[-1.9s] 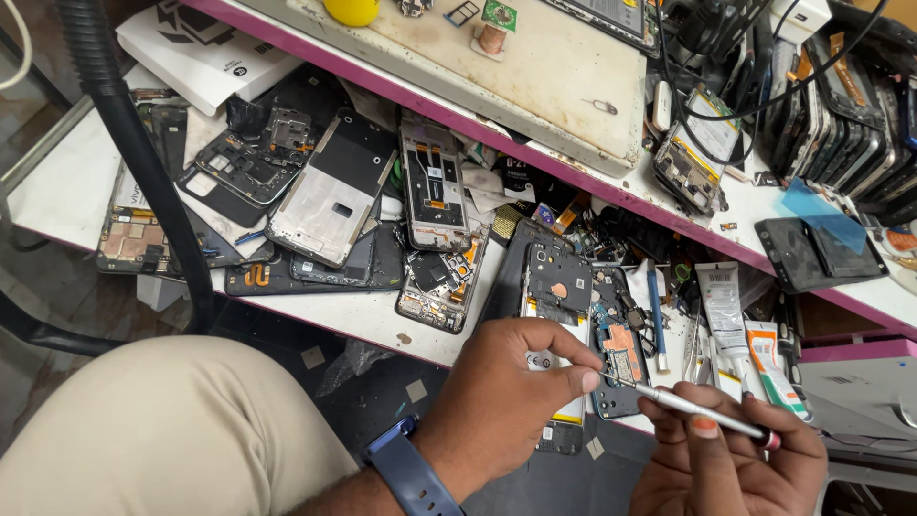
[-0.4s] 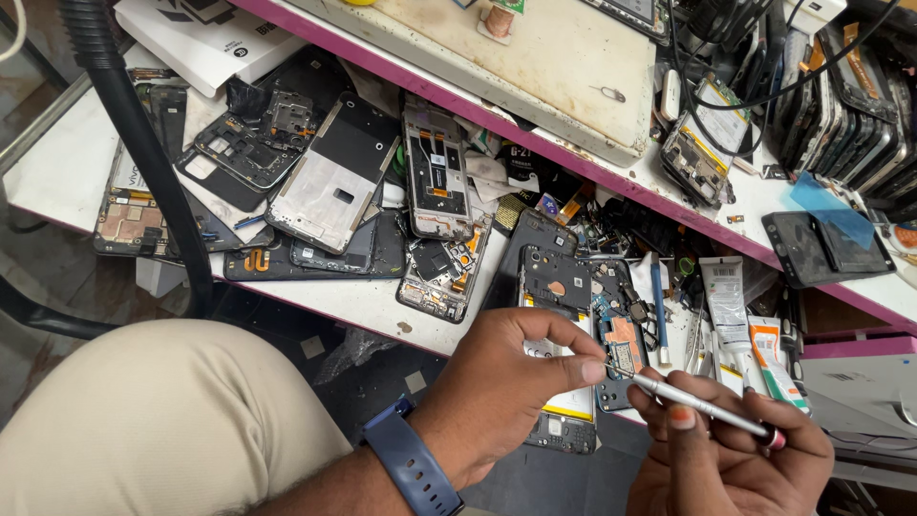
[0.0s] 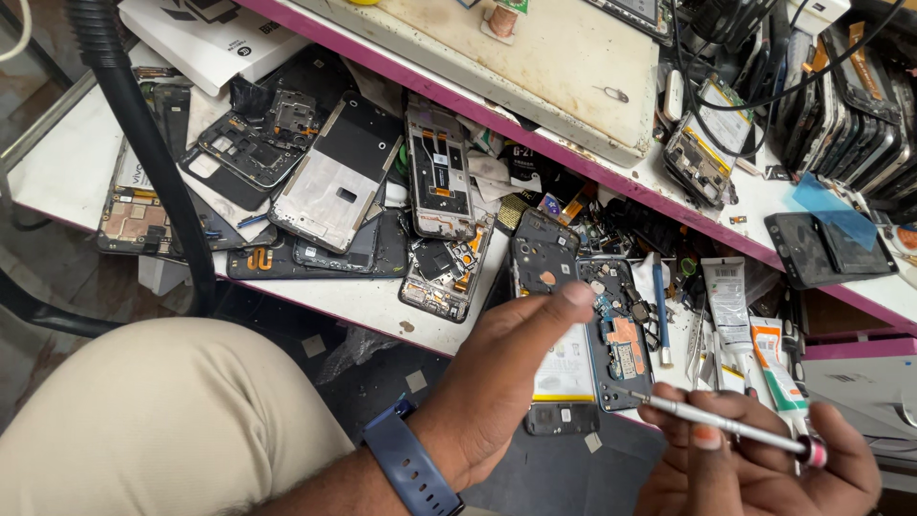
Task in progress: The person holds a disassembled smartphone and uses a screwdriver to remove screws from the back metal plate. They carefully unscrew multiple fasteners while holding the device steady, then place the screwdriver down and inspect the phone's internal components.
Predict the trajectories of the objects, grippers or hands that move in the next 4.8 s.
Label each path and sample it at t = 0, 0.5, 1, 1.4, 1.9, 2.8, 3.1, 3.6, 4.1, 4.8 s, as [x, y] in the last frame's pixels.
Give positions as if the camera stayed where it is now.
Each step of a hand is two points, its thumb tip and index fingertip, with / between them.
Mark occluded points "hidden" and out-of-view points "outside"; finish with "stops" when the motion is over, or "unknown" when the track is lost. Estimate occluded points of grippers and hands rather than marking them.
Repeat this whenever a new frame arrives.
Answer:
opened smartphone with white battery: [555, 337] [543, 317] [541, 317] [532, 310] [529, 308] [531, 310] [534, 309] [527, 307] stops
silver precision screwdriver with pink cap: [728, 426] [681, 442] [656, 433] [638, 417] [636, 415] [637, 415] [637, 414] [625, 412] [632, 417] [621, 414]
left hand: [579, 299]/[606, 328] [542, 268]/[587, 291] [542, 269]/[587, 294] [540, 268]/[591, 293] [535, 266]/[590, 286] [542, 271]/[589, 301] [553, 283]/[595, 320] [551, 282]/[590, 312] [548, 282]/[587, 303] [549, 287]/[583, 301]
right hand: [705, 418]/[788, 418] [692, 428]/[711, 408] [635, 424]/[718, 396] [607, 417]/[699, 376] [601, 419]/[700, 375] [610, 418]/[705, 375] [619, 410]/[705, 378] [624, 410]/[680, 382] [623, 413]/[678, 386] [606, 408]/[663, 386]

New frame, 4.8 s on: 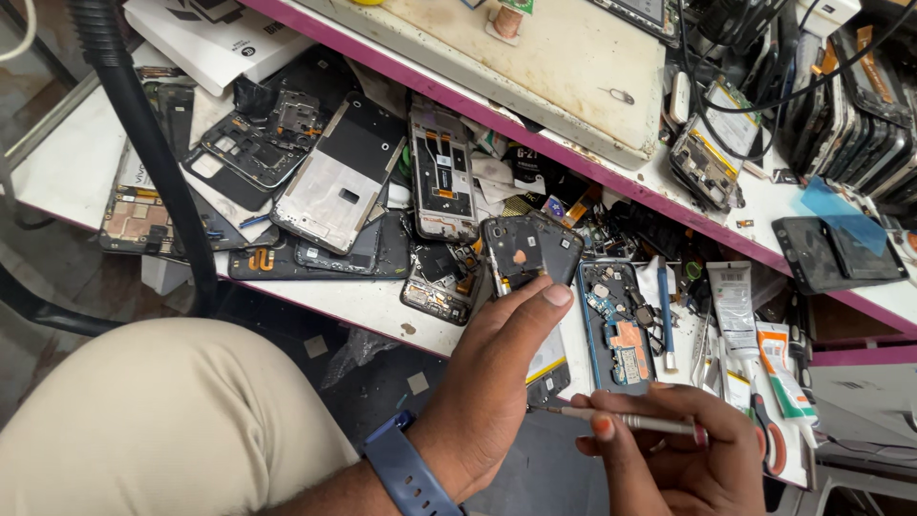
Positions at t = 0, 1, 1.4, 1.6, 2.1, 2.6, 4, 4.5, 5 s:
opened smartphone with white battery: [527, 314] [535, 308] [548, 302] [560, 308] [560, 308] [562, 315] [477, 230] [539, 318] [536, 307]
silver precision screwdriver with pink cap: [625, 420] [664, 409] [697, 371] [695, 371] [691, 365] [690, 366] [645, 373] [660, 379] [656, 385]
left hand: [552, 290]/[587, 305] [555, 282]/[597, 300] [576, 291]/[556, 229] [582, 296]/[531, 207] [553, 284]/[507, 219] [531, 269]/[557, 226] [514, 243]/[529, 208] [578, 325]/[588, 315] [578, 320]/[588, 322]
right hand: [610, 414]/[667, 392] [677, 398]/[693, 389] [713, 399]/[723, 383] [708, 398]/[716, 381] [698, 397]/[708, 372] [686, 395]/[700, 376] [658, 393]/[656, 369] [696, 423]/[693, 391] [691, 421]/[683, 394]

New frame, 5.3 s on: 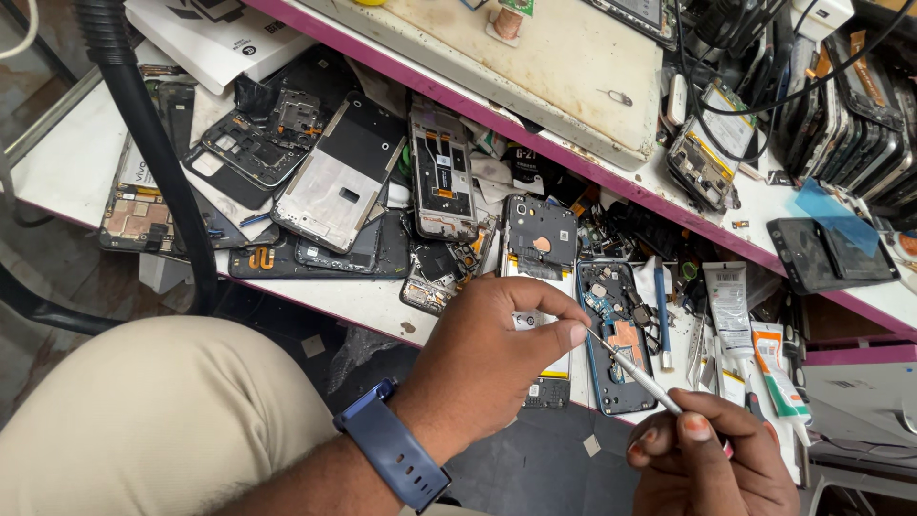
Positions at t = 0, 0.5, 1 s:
opened smartphone with white battery: [537, 301] [540, 301] [557, 335]
silver precision screwdriver with pink cap: [659, 393] [665, 397] [709, 425]
left hand: [581, 330]/[582, 334] [583, 335]/[584, 335] [591, 377]/[592, 370]
right hand: [695, 419]/[686, 402] [704, 418]/[699, 408] [707, 395]/[777, 406]

